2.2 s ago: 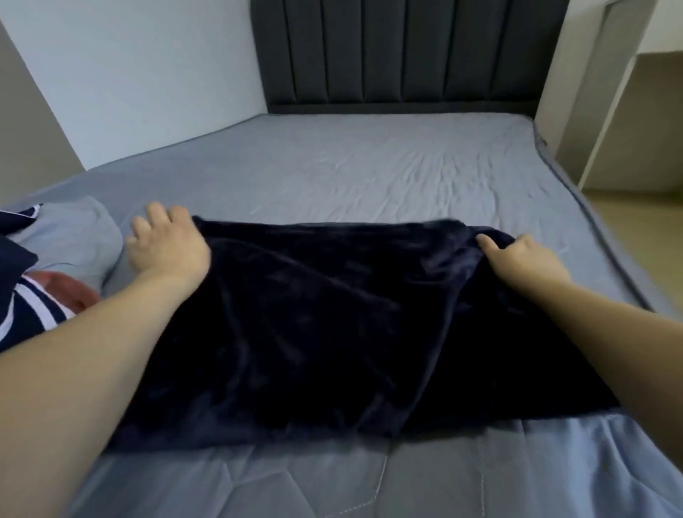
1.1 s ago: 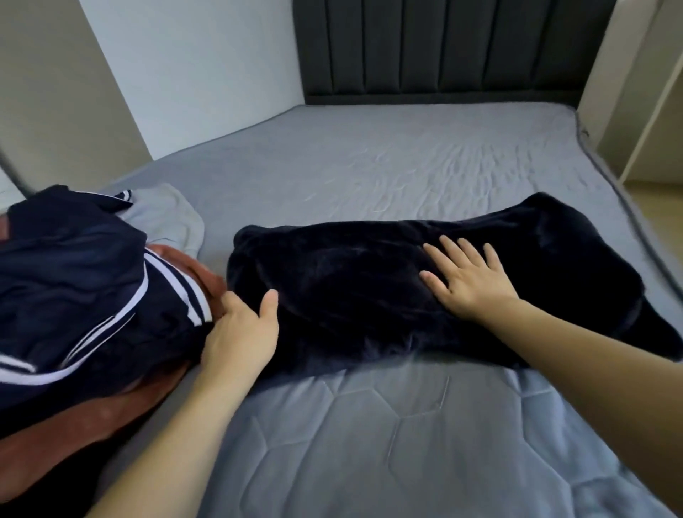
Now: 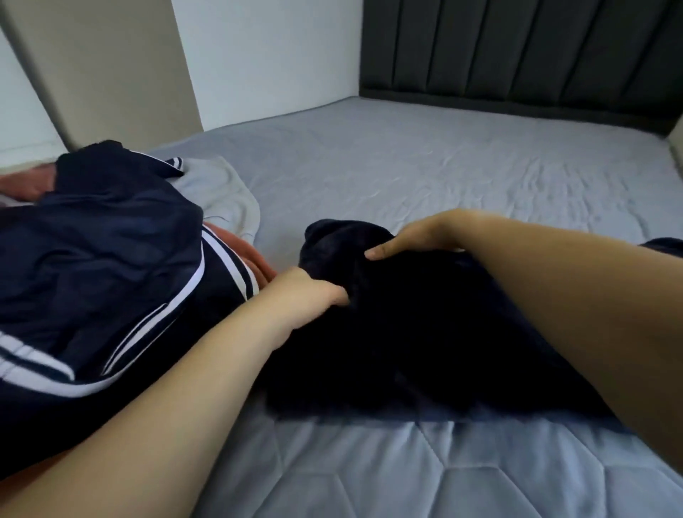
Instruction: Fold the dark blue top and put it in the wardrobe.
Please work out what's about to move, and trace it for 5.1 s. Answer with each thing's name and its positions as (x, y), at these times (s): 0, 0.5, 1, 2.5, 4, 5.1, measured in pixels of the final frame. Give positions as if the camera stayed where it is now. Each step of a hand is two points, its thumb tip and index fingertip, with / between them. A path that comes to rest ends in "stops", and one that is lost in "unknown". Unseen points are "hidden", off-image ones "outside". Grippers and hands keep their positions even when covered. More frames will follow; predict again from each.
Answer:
dark blue fleece top: (448, 336) (505, 246) hidden (505, 429) (503, 372) hidden
left hand: (355, 299)/(335, 295) (351, 176)/(350, 192) unknown
right hand: (364, 263)/(384, 278) (430, 81)/(412, 86) unknown

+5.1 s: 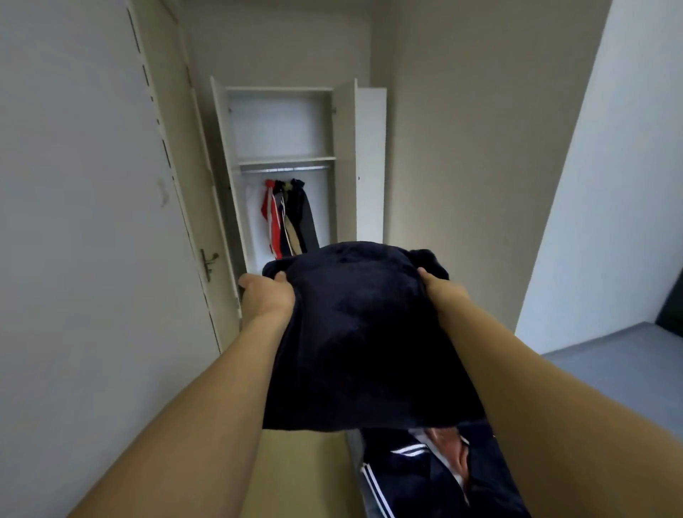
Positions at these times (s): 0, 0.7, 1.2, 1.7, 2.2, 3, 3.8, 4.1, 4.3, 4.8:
dark blue fleece top: (363, 336) (270, 198) (266, 171) (272, 155) (266, 142) (264, 142) (261, 144) (264, 138) (264, 138) hidden
left hand: (276, 271)/(250, 280) (241, 192)/(230, 195) (251, 170)/(242, 171) (254, 155)/(246, 155) (250, 141)/(242, 139) (260, 140)/(252, 141) (252, 146)/(248, 149) (264, 138)/(259, 138) (283, 143)/(282, 139) (326, 149)/(328, 144)
right hand: (415, 268)/(424, 288) (312, 194)/(319, 208) (301, 175)/(304, 184) (292, 158)/(293, 165) (282, 142)/(286, 148) (272, 148)/(274, 151) (269, 147)/(270, 150) (283, 141)/(287, 140) (294, 142)/(298, 139) (333, 150)/(340, 145)

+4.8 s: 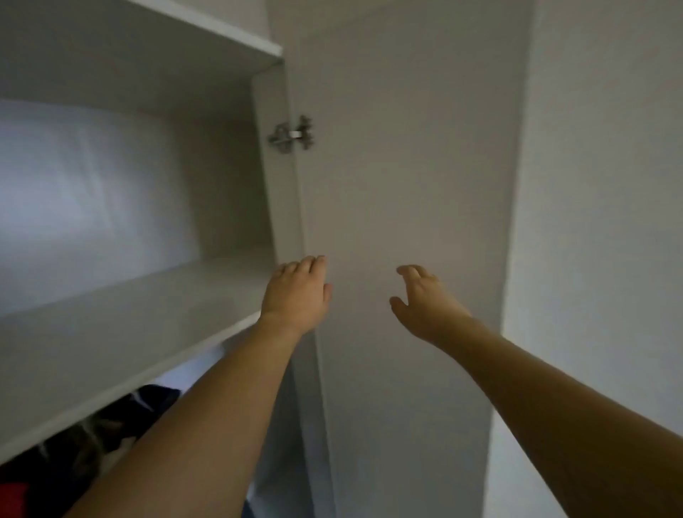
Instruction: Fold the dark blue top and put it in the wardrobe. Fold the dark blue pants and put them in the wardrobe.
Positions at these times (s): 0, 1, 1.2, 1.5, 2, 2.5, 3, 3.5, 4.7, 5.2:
left hand: (325, 287)/(317, 262) outside unknown

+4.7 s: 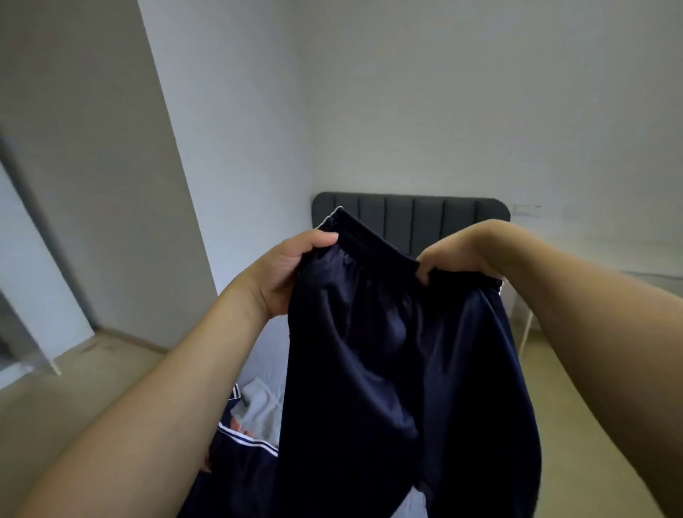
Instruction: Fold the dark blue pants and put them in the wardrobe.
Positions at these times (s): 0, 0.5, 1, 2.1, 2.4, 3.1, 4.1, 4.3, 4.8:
dark blue pants with white stripes: (406, 385) (403, 370) (396, 237) (408, 514) outside outside outside outside outside
left hand: (341, 244)/(359, 258) (347, 279)/(343, 283) (373, 174)/(376, 179) outside outside outside outside outside (334, 457)/(336, 455)
right hand: (426, 289)/(424, 312) (440, 275)/(437, 277) (480, 169)/(463, 162) outside outside outside (397, 501)/(381, 492) (384, 475)/(372, 469) (357, 418)/(353, 436)

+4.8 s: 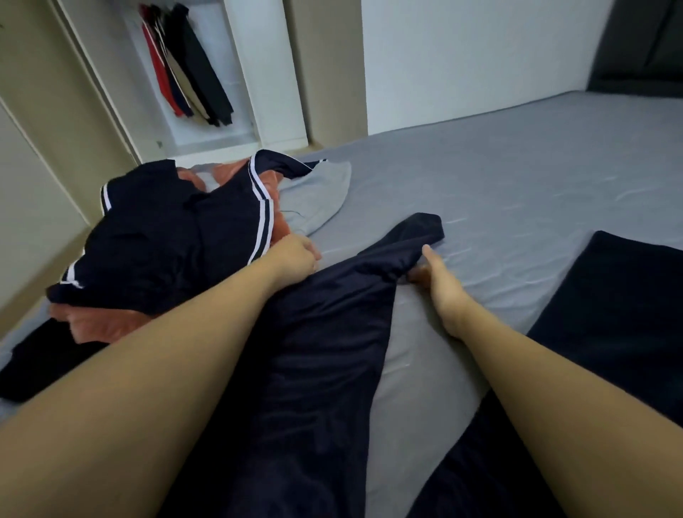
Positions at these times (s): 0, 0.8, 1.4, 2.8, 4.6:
dark blue pants with white stripes: (320, 417) (346, 345) (334, 316) (326, 323) outside
left hand: (311, 265)/(322, 267) (377, 254)/(364, 239) (424, 307)/(428, 279) (425, 300)/(425, 272) outside
right hand: (422, 244)/(397, 278) (427, 230)/(445, 220) (433, 189)/(431, 169) (405, 209)/(392, 209) (677, 293)/(663, 290)

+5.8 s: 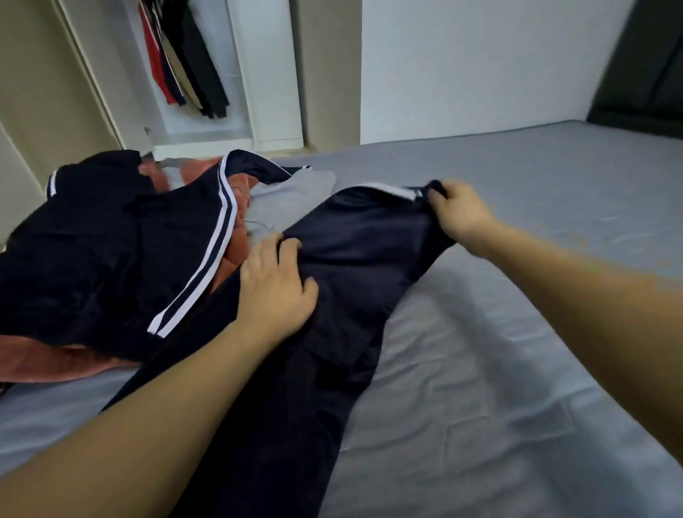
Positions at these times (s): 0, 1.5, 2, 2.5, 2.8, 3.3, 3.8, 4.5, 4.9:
dark blue pants with white stripes: (304, 363) (288, 449) outside outside outside hidden hidden hidden hidden
left hand: (308, 276)/(293, 246) (260, 330)/(237, 324) (127, 429)/(123, 434) outside unknown
right hand: (429, 195)/(420, 204) (372, 311)/(357, 311) (309, 378)/(311, 383) outside outside outside unknown

